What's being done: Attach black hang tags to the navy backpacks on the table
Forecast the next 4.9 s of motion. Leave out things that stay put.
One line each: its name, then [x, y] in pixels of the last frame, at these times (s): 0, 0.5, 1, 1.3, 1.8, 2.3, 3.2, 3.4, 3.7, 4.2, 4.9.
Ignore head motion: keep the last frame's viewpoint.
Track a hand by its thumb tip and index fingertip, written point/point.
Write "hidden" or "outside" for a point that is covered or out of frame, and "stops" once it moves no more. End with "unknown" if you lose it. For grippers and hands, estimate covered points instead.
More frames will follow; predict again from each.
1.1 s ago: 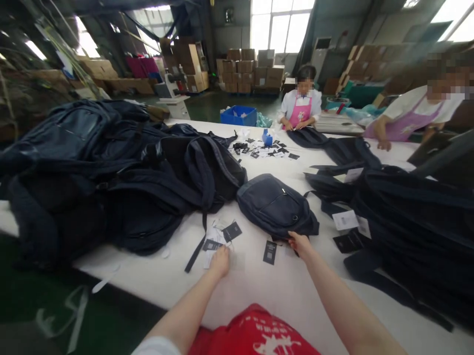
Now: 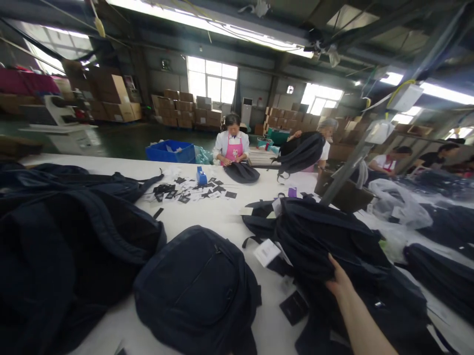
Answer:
large navy backpack: [333, 242] [290, 210] stops
right hand: [325, 255]/[318, 255] [270, 207]/[265, 210] [262, 327]/[262, 323] outside outside outside outside outside outside outside outside

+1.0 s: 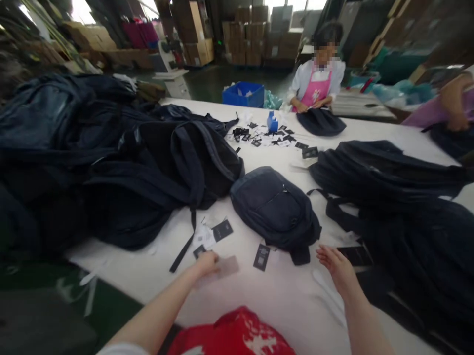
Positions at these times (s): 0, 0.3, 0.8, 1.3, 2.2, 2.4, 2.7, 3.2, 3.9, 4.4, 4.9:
black hang tag with white labels: [227, 266] [225, 277] [233, 289] [228, 331] [207, 353] [212, 351] [216, 347] outside [234, 333] [242, 337] [268, 279]
left hand: [224, 265]/[220, 264] [228, 270]/[221, 274] [235, 282]/[235, 275] [233, 330]/[235, 306] [209, 346]/[215, 320] [210, 348]/[216, 325] [219, 344]/[236, 318] outside/[245, 346] [247, 320]/[246, 307] [254, 288]/[258, 286] [295, 264]/[297, 256]
right hand: [323, 248]/[320, 247] [289, 282]/[290, 282] [240, 285]/[239, 277] [258, 304]/[250, 289] [269, 291]/[265, 298] [266, 291]/[262, 294] [270, 283]/[267, 283] [264, 282]/[260, 282] [297, 278]/[300, 295] [270, 274]/[262, 271] [309, 248]/[304, 243]

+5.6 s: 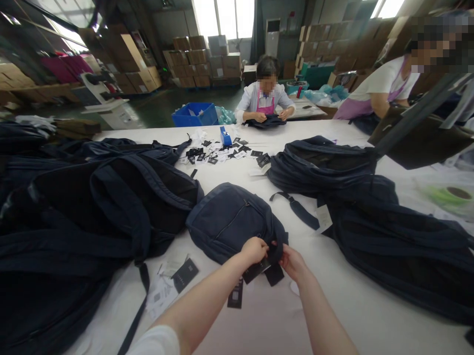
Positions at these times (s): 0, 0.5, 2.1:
black hang tag with white labels: [256, 269] [257, 268] [269, 278]
left hand: [267, 248]/[269, 256] [274, 255]/[274, 260] [277, 250]/[280, 253]
right hand: [277, 248]/[274, 244] [274, 250]/[276, 253] [290, 276]/[287, 271]

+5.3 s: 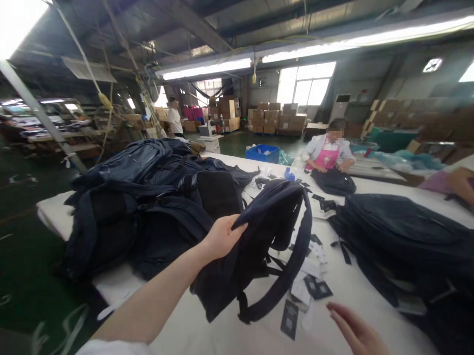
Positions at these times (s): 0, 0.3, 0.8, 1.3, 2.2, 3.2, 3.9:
small navy sling backpack: [256, 242] [266, 327] [267, 288] [274, 340] outside [227, 342] outside
left hand: [248, 223]/[248, 229] [265, 273]/[264, 269] [211, 270]/[218, 260] [274, 308]/[273, 293] [267, 320]/[263, 347] [226, 299]/[223, 306] [240, 323]/[247, 323]
right hand: [331, 313]/[327, 307] [324, 323]/[320, 307] [352, 347]/[336, 294] [296, 288]/[298, 291] [276, 338]/[278, 346] [310, 289]/[313, 296] outside

